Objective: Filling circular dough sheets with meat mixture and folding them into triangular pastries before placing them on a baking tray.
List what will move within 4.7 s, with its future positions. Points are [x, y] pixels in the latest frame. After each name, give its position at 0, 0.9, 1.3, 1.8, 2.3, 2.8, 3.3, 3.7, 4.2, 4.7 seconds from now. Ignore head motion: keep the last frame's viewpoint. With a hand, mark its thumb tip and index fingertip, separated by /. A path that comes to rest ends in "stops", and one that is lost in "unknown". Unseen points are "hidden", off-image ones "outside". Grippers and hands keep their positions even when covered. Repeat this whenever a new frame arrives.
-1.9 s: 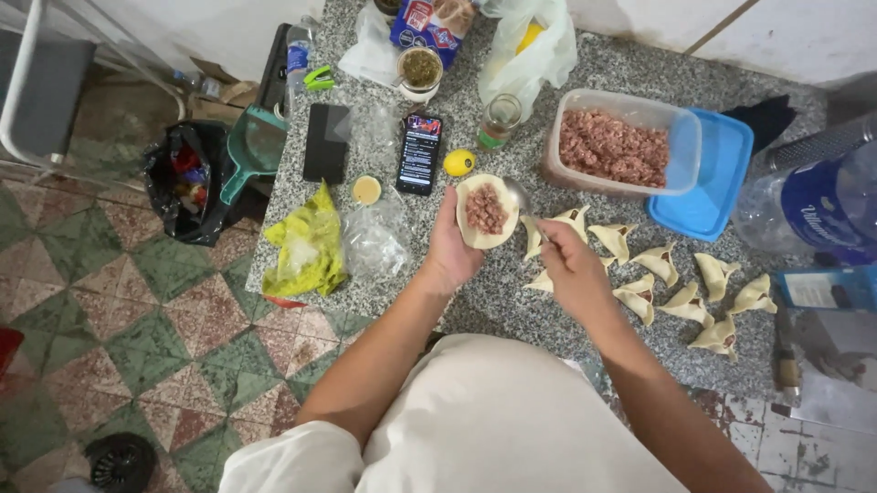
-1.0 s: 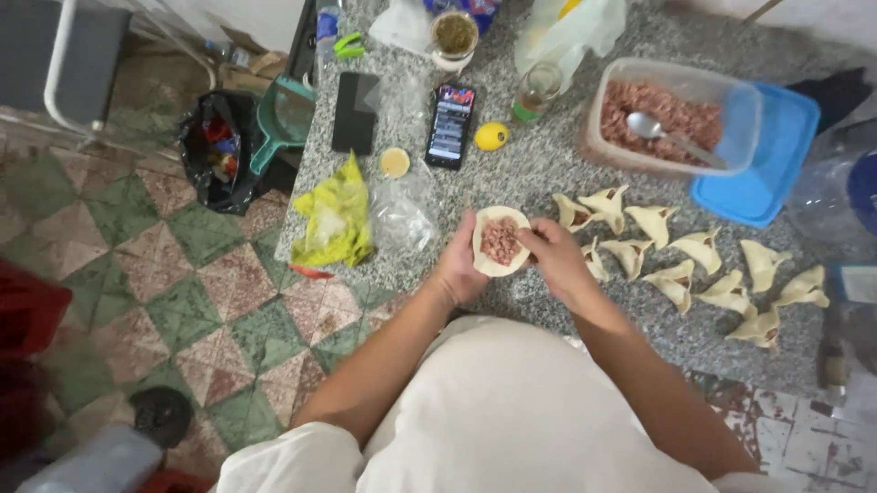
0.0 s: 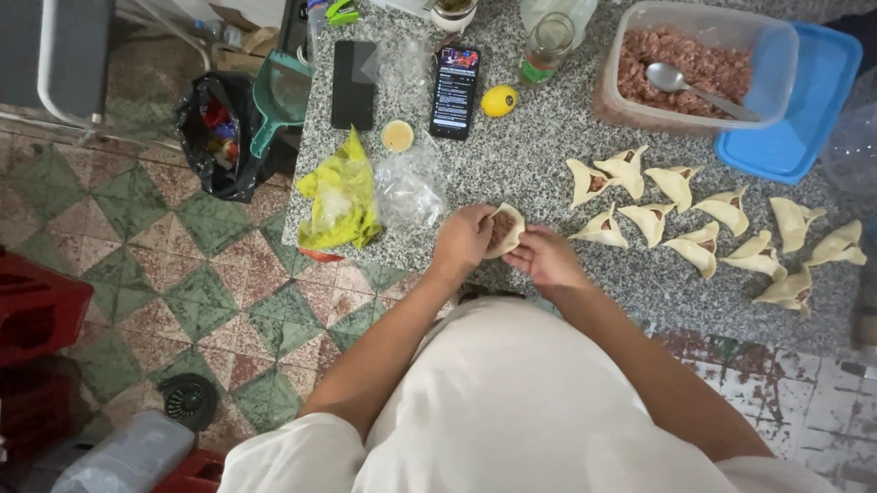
meat-filled dough pastry: [503, 230] [502, 215] [501, 215] [496, 217] [496, 223] [498, 229] [484, 225] [483, 220] [487, 222] [488, 227]
left hand: [490, 216]/[494, 208] [493, 236]/[492, 224] [488, 232]/[488, 223] [481, 230]/[482, 222] [484, 228]/[486, 221] [488, 229]/[494, 219] [475, 235]/[478, 229] [478, 239]/[481, 232] stops
right hand: [515, 229]/[517, 228] [510, 235]/[509, 220] [518, 237]/[507, 216] [507, 223]/[499, 204] [508, 231]/[513, 227] [510, 238]/[512, 233] [498, 229]/[502, 219] [489, 215]/[491, 208] [503, 237]/[505, 228] [499, 246]/[506, 237]

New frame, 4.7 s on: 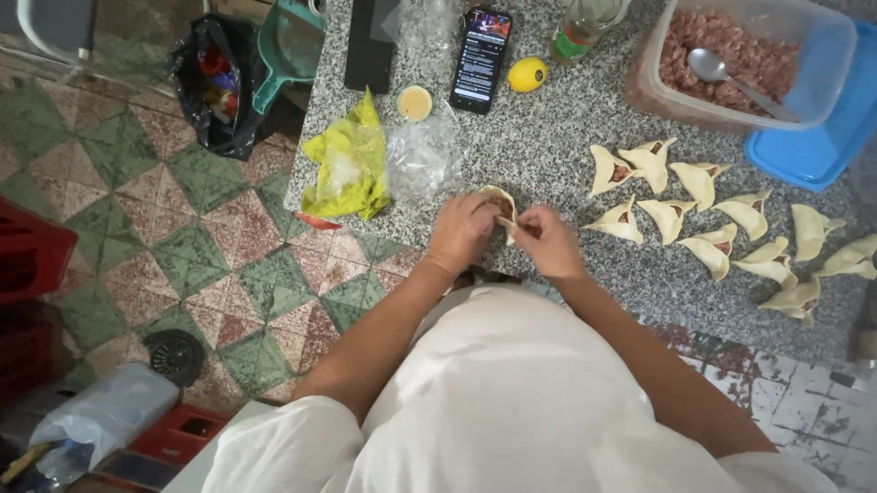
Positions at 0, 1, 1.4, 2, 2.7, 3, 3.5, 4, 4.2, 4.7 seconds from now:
left hand: [496, 219]/[499, 212] [491, 223]/[494, 209] [494, 225]/[498, 201] [480, 216]/[480, 206] [484, 215]/[494, 197] [483, 216]/[495, 204] [492, 217]/[500, 209] [497, 214]/[501, 210] [497, 218]/[496, 192] [497, 223]/[496, 213]
right hand: [511, 231]/[519, 222] [525, 210]/[503, 204] [525, 205]/[506, 198] [522, 208]/[513, 203] [520, 211]/[509, 188] [521, 204]/[511, 190] [523, 200]/[514, 200] [519, 203]/[511, 198] [527, 207]/[533, 192] [525, 235]/[531, 220]

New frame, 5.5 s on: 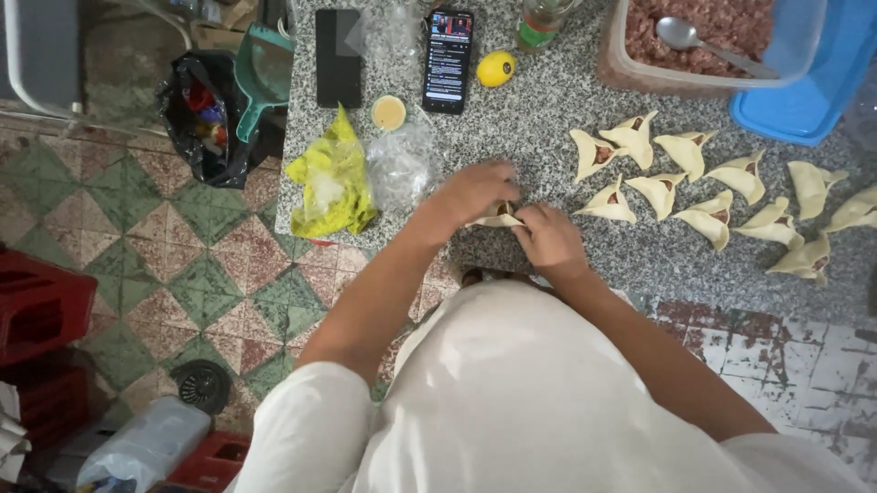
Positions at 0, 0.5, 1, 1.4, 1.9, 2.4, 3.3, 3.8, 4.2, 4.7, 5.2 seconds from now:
meat-filled dough pastry: [499, 216] [496, 211] [500, 210] [502, 208] [584, 249] [695, 327] [802, 438] [853, 421] [822, 461] [810, 468] [802, 471]
triangular meat pastry: [856, 210] [856, 210] [856, 210] [856, 210] [856, 210] [856, 210] [856, 210] [856, 210] [856, 210] [832, 221] outside
left hand: [504, 195]/[522, 193] [495, 189]/[507, 166] [488, 197]/[493, 189] [498, 201]/[495, 197] [596, 248]/[585, 225] [677, 309]/[683, 293] [781, 263]/[783, 252] [818, 234]/[832, 223] [847, 206]/[875, 216] [866, 230]/[850, 213] outside
right hand: [515, 230]/[518, 217] [514, 230]/[515, 220] [508, 223]/[511, 203] [510, 216]/[509, 205] [626, 237]/[586, 229] [740, 335]/[701, 314] [848, 467]/[829, 440] outside/[871, 432] [860, 492]/[835, 454] outside/[815, 466] outside/[807, 469]

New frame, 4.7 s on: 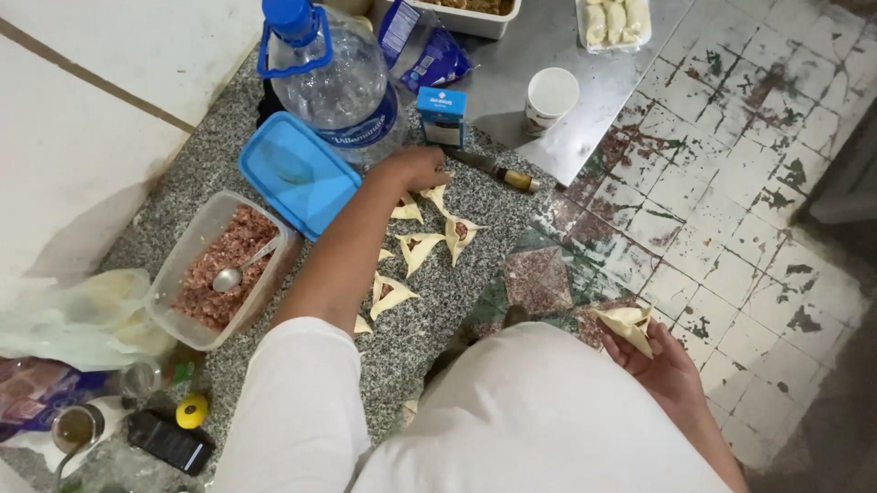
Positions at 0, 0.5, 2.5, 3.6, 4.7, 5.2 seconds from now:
meat-filled dough pastry: [628, 325] [631, 330] outside hidden outside outside
triangular meat pastry: [436, 193] [437, 167] outside outside outside outside
left hand: [450, 178]/[439, 173] [435, 156]/[438, 158] outside outside outside outside
right hand: [656, 324]/[634, 312] [660, 327]/[637, 317] outside unknown

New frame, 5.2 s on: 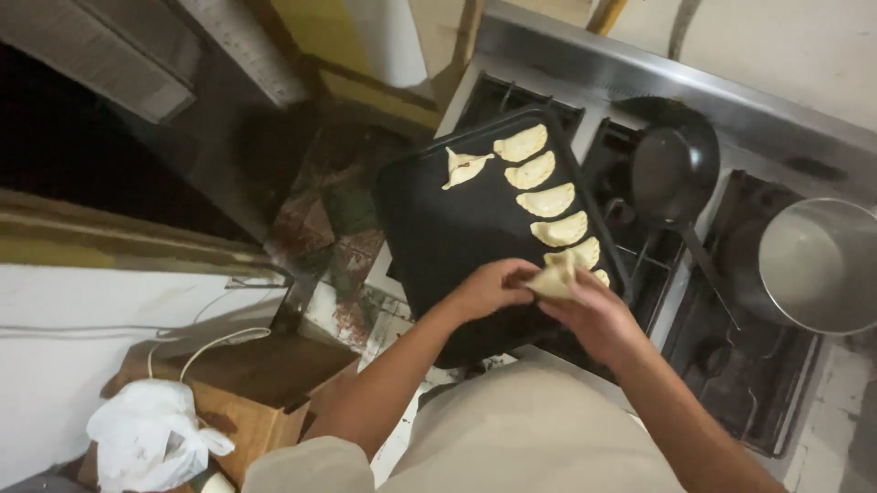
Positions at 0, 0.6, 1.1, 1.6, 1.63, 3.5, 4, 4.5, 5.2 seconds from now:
meat-filled dough pastry: [555, 279] [485, 191] [482, 188] [485, 192] [485, 191] hidden hidden hidden hidden
left hand: [533, 297]/[537, 268] [470, 200]/[467, 196] [466, 200]/[461, 196] [454, 197]/[452, 200] [452, 197]/[450, 198] unknown
right hand: [568, 280]/[556, 261] [490, 203]/[503, 179] [500, 201]/[505, 192] [523, 227]/[527, 216] [530, 236]/[535, 226] outside outside outside outside

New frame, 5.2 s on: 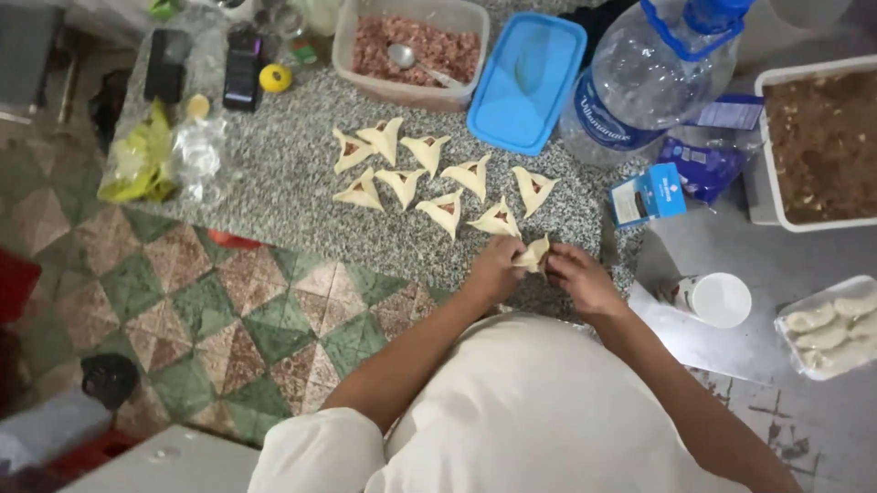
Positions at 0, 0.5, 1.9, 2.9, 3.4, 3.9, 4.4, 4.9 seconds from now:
triangular meat pastry: [532, 255] [566, 261] [675, 373] outside outside outside outside outside
triangular meat pastry: [532, 189] [532, 189] [537, 199] [714, 398] outside outside outside outside
left hand: [528, 264]/[524, 251] [548, 267]/[556, 241] [533, 192]/[542, 178] [719, 396]/[717, 381] outside outside outside outside
right hand: [549, 256]/[552, 246] [607, 247]/[554, 246] [727, 379]/[669, 350] outside outside outside unknown

